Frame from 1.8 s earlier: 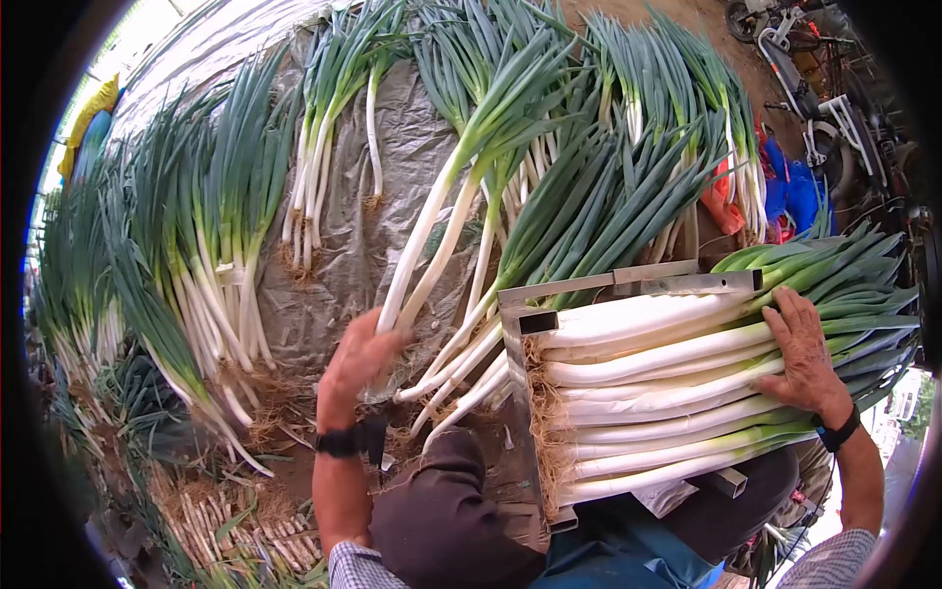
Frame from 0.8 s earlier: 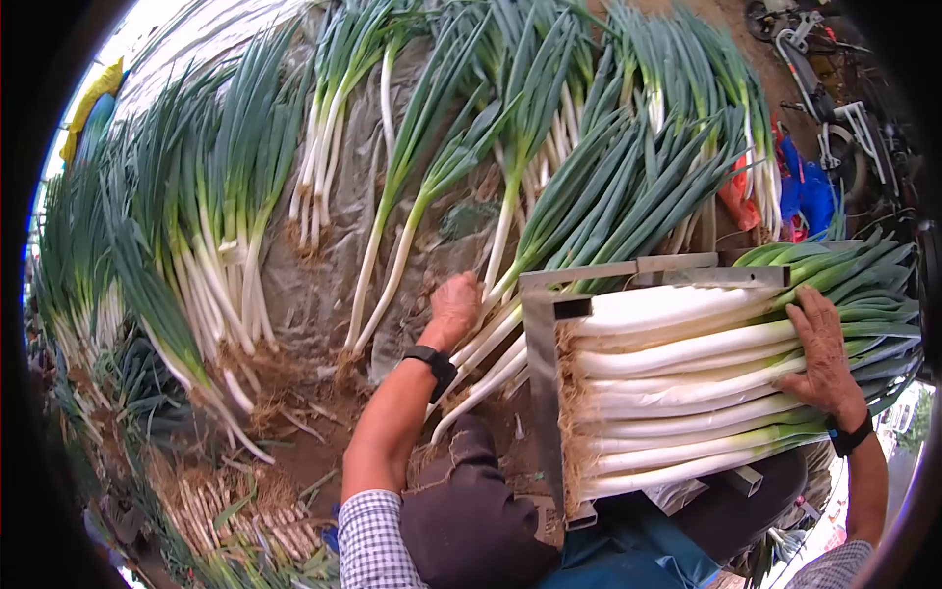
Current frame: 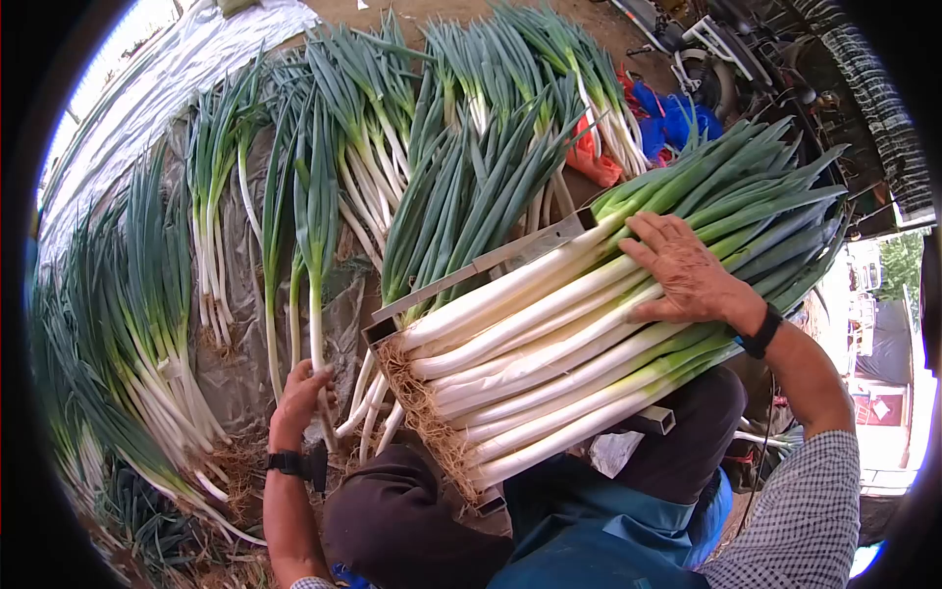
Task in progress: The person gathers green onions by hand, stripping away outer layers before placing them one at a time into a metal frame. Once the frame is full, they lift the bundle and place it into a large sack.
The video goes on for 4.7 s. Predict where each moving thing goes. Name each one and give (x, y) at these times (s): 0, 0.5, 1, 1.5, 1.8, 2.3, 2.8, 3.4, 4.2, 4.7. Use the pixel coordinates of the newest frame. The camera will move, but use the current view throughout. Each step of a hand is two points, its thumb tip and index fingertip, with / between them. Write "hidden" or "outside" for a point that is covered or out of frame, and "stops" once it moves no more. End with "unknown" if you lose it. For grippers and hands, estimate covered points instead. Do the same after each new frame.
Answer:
green onion: (315, 265) (190, 227) (772, 193) (671, 235) (647, 221) (635, 223) (604, 232) (589, 236) stops
green onion: hidden hidden hidden hidden hidden hidden hidden hidden (392, 311) (367, 283)
left hand: (326, 369)/(326, 369) (187, 361)/(196, 365) (683, 324)/(667, 297) (582, 302)/(569, 291) (522, 288)/(514, 271) (518, 301)/(511, 285) (517, 278)/(488, 293) (363, 242)/(370, 257) (357, 400)/(354, 401) (305, 394)/(297, 379)
right hand: (635, 313)/(628, 242) (636, 319)/(631, 243) (641, 326)/(636, 246) (642, 326)/(638, 256) (638, 321)/(635, 248) (660, 250)/(655, 207) (635, 228)/(641, 214) (625, 305)/(623, 255) (626, 294)/(619, 254) (629, 289)/(617, 252)

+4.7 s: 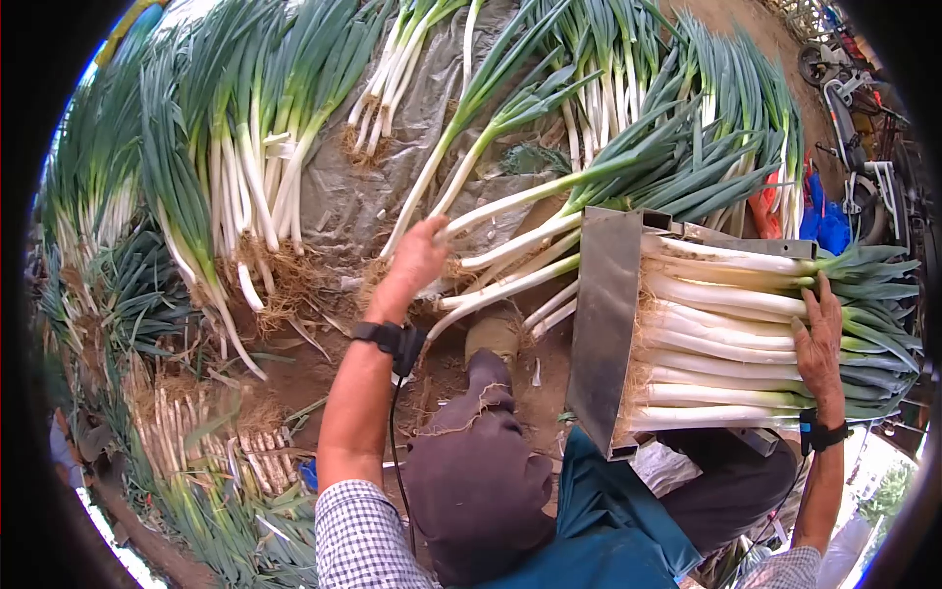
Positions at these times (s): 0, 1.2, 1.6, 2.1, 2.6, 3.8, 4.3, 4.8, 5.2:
green onion: hidden (632, 136) (752, 164) hidden (871, 392) (815, 281) (810, 281) (834, 304) (834, 304)
left hand: (448, 244)/(445, 224) (348, 116)/(384, 162) unknown
right hand: (803, 324)/(809, 291) (826, 316)/(838, 281) (707, 189)/(717, 115) unknown

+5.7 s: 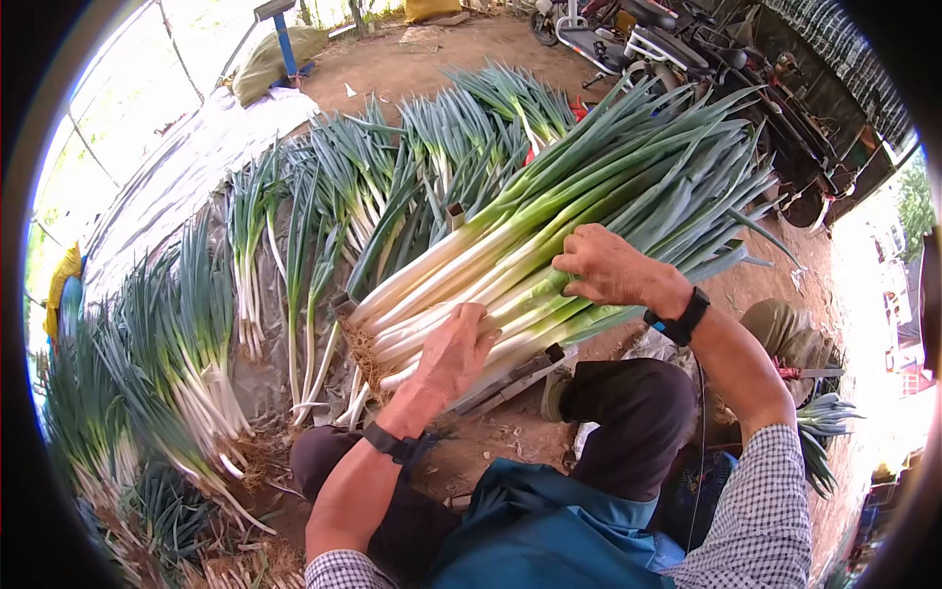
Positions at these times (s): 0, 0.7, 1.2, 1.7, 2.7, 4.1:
green onion: (548, 287) (602, 309) (599, 315) (607, 322) (620, 171) (506, 214)
peeled onion skin: hidden (511, 324) (499, 328) (319, 483) hidden hidden
left hand: (497, 339)/(484, 315) (510, 316)/(508, 328) (469, 291)/(490, 297) (216, 514)/(233, 519) (361, 289)/(341, 261) (458, 292)/(448, 276)
right hand: (572, 294)/(571, 274) (621, 353)/(617, 333) (618, 318)/(613, 310) (610, 281)/(607, 276) (680, 176)/(671, 145) (523, 210)/(529, 205)

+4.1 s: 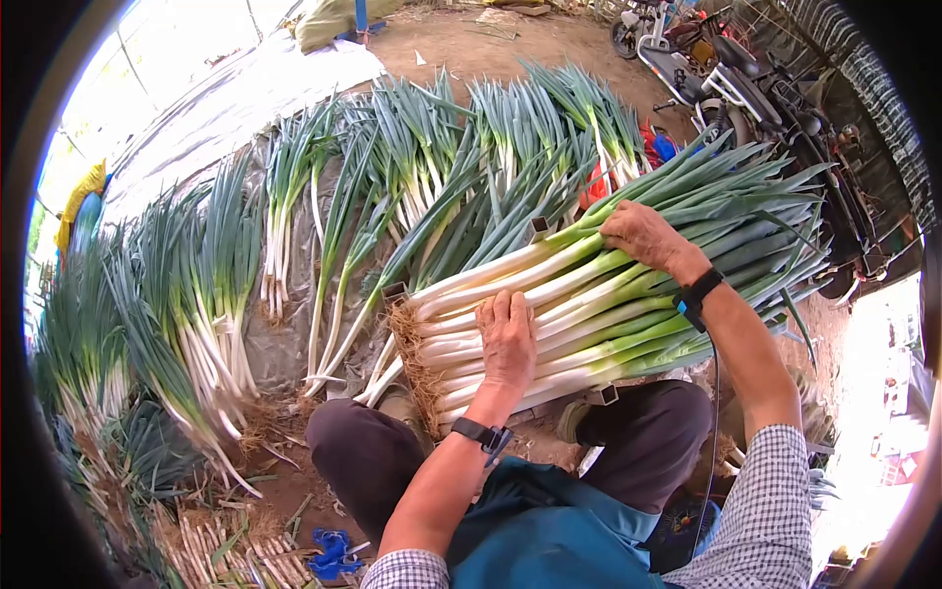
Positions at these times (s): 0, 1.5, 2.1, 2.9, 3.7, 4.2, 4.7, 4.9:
green onion: (592, 243) (565, 252) (559, 247) stops
small bunch of green onions: hidden hidden hidden (445, 314) (305, 274) (283, 300) stops
small bunch of green onions: hidden hidden hidden hidden (437, 270) (463, 293) (467, 263) (417, 224)
left hand: (527, 313)/(521, 294) (483, 292)/(459, 266) (361, 315)/(355, 290) (391, 376)/(380, 362) (268, 325)/(260, 306) (420, 377)/(418, 375) (402, 340)/(399, 325) (333, 291)/(329, 270)
right hand: (609, 244)/(616, 240) (544, 338)/(540, 292) (534, 335)/(533, 288) (525, 336)/(521, 285) (521, 333)/(521, 280) stops

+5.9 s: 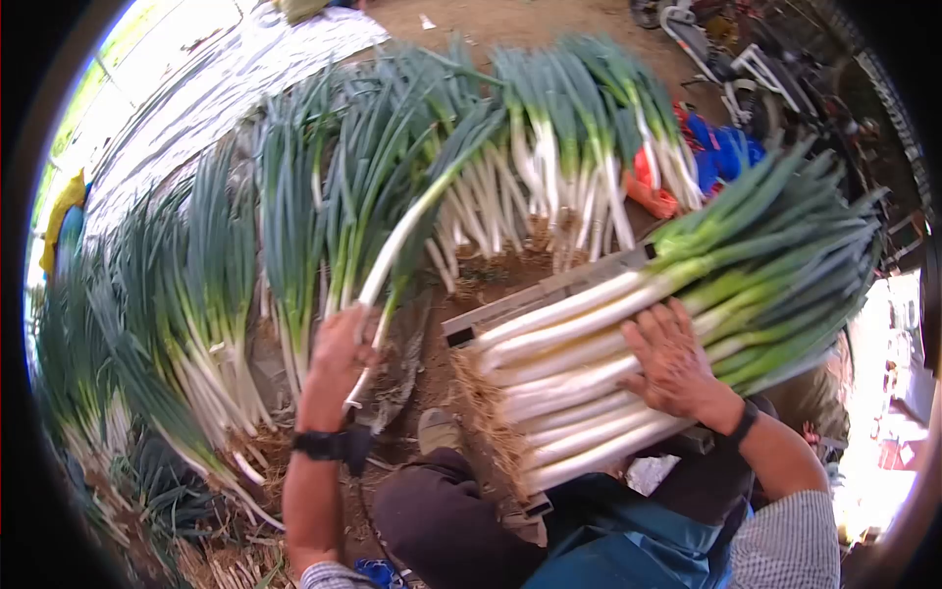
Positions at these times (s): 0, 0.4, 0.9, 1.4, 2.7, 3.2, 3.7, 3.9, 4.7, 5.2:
small bunch of green onions: (291, 317) (291, 317) (291, 317) (291, 317) (295, 321) (309, 318) (355, 311) (360, 311) (378, 318) (378, 318)
slender green onion: (434, 191) (501, 270) (551, 353) outside (628, 124) (621, 134) outside (223, 119) (213, 240) hidden
thick green onion: hidden hidden hidden hidden hidden hidden hidden (331, 315) (280, 332) (341, 349)
left hand: (359, 309)/(371, 315) (434, 453)/(445, 427) (648, 538)/(640, 489) (602, 440)/(599, 421) (310, 361)/(287, 358) (324, 367)/(309, 361) (362, 379)/(343, 367) (350, 367)/(333, 363) (290, 437)/(278, 421) (315, 529)/(295, 520)
right hand: (623, 383)/(629, 326) (650, 414)/(651, 383) (569, 411)/(553, 380) unknown

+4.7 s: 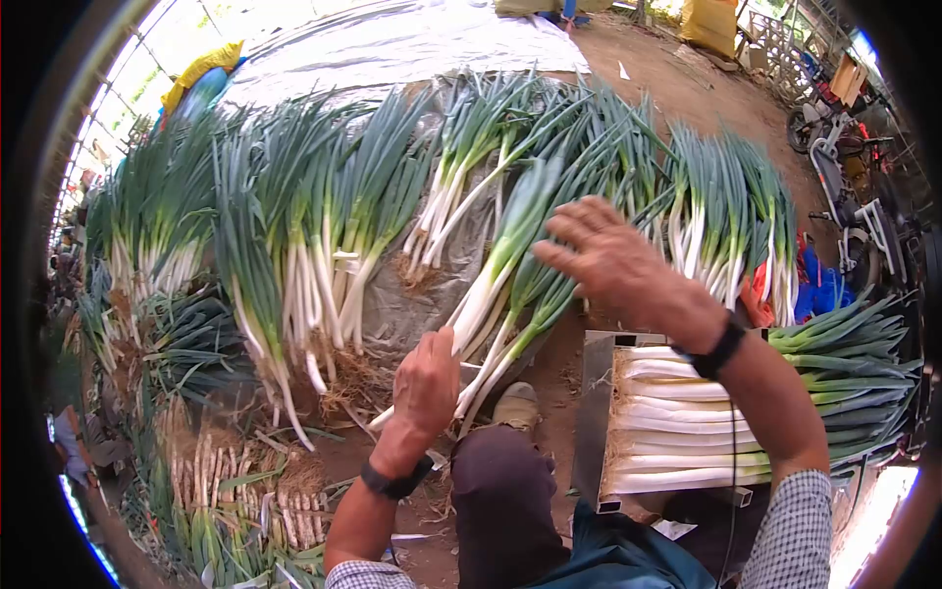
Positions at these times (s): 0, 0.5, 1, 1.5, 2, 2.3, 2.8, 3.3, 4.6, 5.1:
thick green onion: (500, 265) (627, 294) (894, 440) (857, 390) (821, 376) (778, 373) (792, 379) (786, 367) (806, 356) (797, 352)
left hand: (451, 356)/(450, 336) (439, 446)/(428, 429) (753, 458)/(771, 433) (720, 400)/(713, 390) (722, 411)/(718, 405) (721, 414)/(717, 407) (722, 417)/(722, 402) (718, 376)/(701, 338) (809, 352)/(790, 323) (809, 369)/(804, 336)
right hand: (575, 267)/(541, 248) (667, 245)/(656, 236) (896, 439)/(910, 417) (872, 409)/(880, 386) (836, 391)/(838, 372) (795, 384)/(798, 374) (796, 384)/(802, 386) (818, 372)/(826, 369) (907, 375)/(917, 353) (826, 334)/(828, 339)

